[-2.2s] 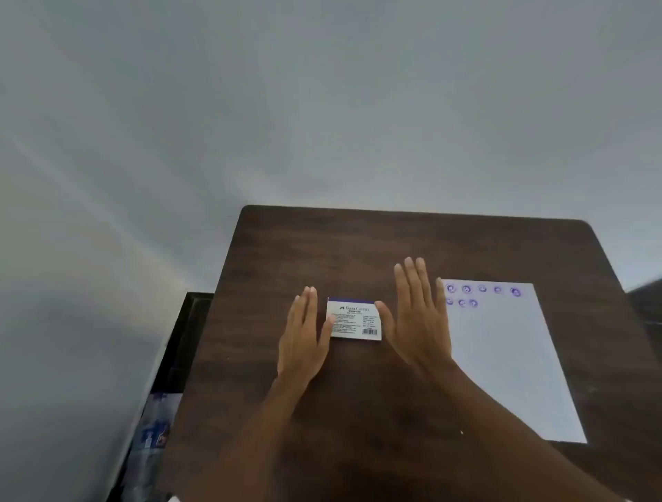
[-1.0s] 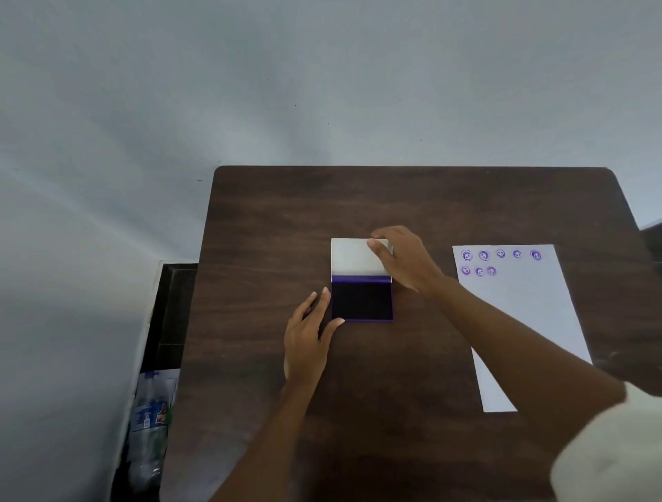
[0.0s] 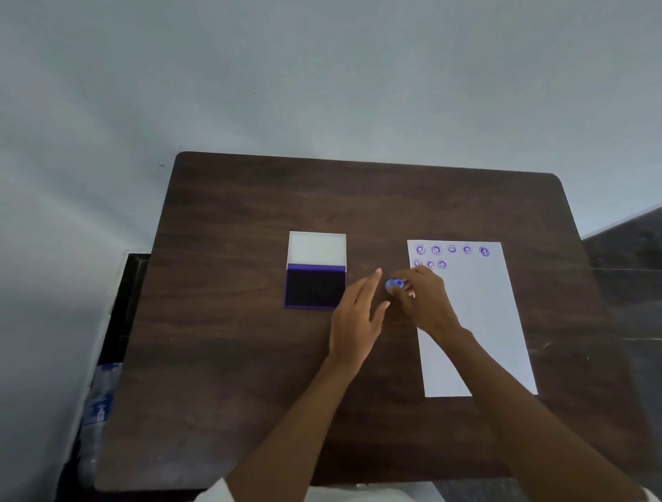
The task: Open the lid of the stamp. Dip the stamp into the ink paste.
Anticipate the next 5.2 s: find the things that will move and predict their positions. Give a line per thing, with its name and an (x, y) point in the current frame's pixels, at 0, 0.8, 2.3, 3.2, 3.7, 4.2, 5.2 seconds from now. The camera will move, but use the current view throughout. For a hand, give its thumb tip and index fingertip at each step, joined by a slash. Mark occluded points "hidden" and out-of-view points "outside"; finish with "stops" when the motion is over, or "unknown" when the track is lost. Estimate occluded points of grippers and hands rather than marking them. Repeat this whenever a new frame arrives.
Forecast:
small blue stamp: (396, 283) (401, 282) (323, 282) (313, 279) (298, 280) (316, 277) (337, 281)
left hand: (388, 300)/(377, 272) (392, 289)/(375, 269) (315, 308)/(283, 274) (314, 306)/(285, 279) (311, 302)/(286, 279) (315, 306)/(285, 277) (316, 306)/(285, 277)
right hand: (393, 283)/(396, 278) (407, 280)/(402, 277) (331, 292)/(322, 278) (316, 286)/(310, 272) (315, 299)/(301, 278) (322, 286)/(314, 274) (340, 290)/(334, 276)

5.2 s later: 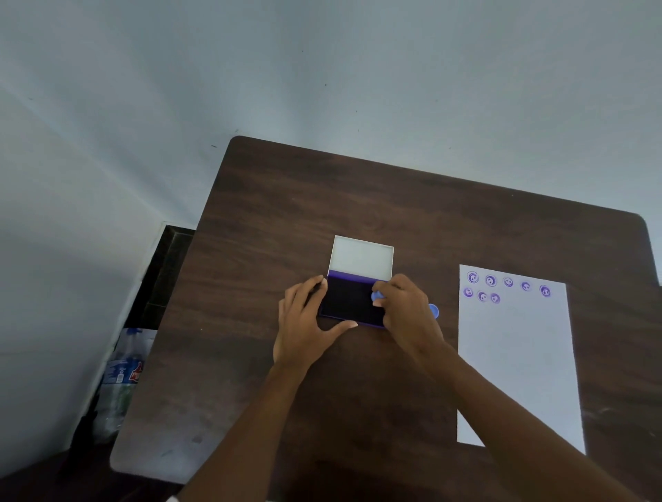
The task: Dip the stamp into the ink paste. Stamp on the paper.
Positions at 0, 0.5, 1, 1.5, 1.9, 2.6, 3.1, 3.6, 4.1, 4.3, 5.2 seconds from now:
small blue stamp: (378, 297) (375, 314) (376, 317) (519, 325) (541, 311) (511, 299) (513, 299) (545, 297) (523, 300) (517, 300) (507, 302)
left hand: (352, 321)/(324, 283) (353, 321)/(324, 282) (353, 322)/(325, 282) (413, 356)/(405, 319) (473, 376)/(467, 342) (473, 379)/(464, 344) stops
right hand: (380, 307)/(376, 291) (376, 331)/(373, 310) (376, 322)/(374, 310) (521, 326)/(512, 318) (541, 310)/(536, 306) (510, 312)/(511, 298) (516, 308)/(512, 295) (545, 296)/(544, 292) (524, 301)/(522, 295) (518, 305)/(517, 297) (514, 310)/(508, 298)

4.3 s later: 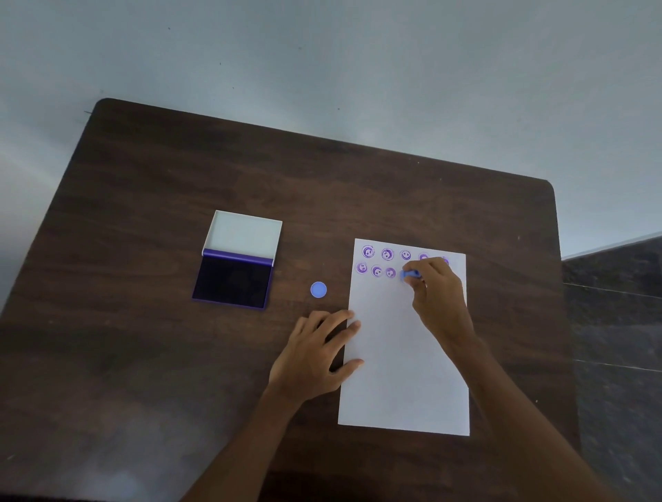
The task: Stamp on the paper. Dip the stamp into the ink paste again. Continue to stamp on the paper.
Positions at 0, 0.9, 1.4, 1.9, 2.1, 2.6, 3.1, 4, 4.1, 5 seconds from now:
small blue stamp: (410, 274) (404, 274) (467, 272) (242, 283) (225, 279) (223, 280) (275, 275) (409, 274) stops
left hand: (360, 358)/(356, 324) (361, 358)/(357, 326) (360, 355)/(359, 323) (232, 314)/(173, 268) (233, 308)/(190, 268) (232, 302)/(198, 270) (237, 314)/(192, 272) (350, 377)/(343, 331) stops
right hand: (410, 280)/(409, 271) (412, 285)/(405, 273) (470, 271)/(475, 260) (250, 288)/(248, 277) (236, 291)/(233, 269) (243, 299)/(229, 276) (287, 274)/(282, 267) (413, 279)/(410, 271) (409, 281)/(408, 271) (414, 285)/(408, 271)

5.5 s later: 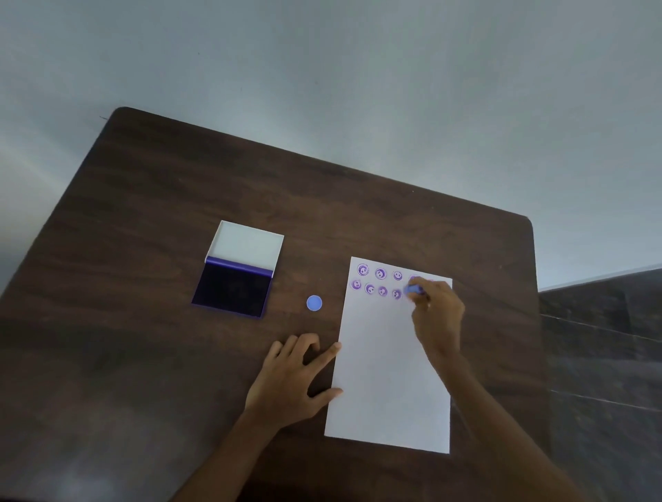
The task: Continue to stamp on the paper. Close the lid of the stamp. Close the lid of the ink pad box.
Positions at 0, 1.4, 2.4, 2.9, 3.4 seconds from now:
purple ink pad box with white hinged lid: (239, 268) (239, 268) (241, 268) (236, 265) (235, 284)
small blue stamp: (414, 290) (315, 303) hidden hidden (313, 302)
left hand: (340, 388)/(336, 345) (313, 320)/(295, 293) (205, 239)/(200, 230) (192, 222)/(208, 226) (194, 296)/(196, 274)
right hand: (416, 297)/(408, 289) (311, 319)/(322, 301) (265, 257)/(286, 244) (268, 252)/(286, 232) (256, 308)/(267, 296)

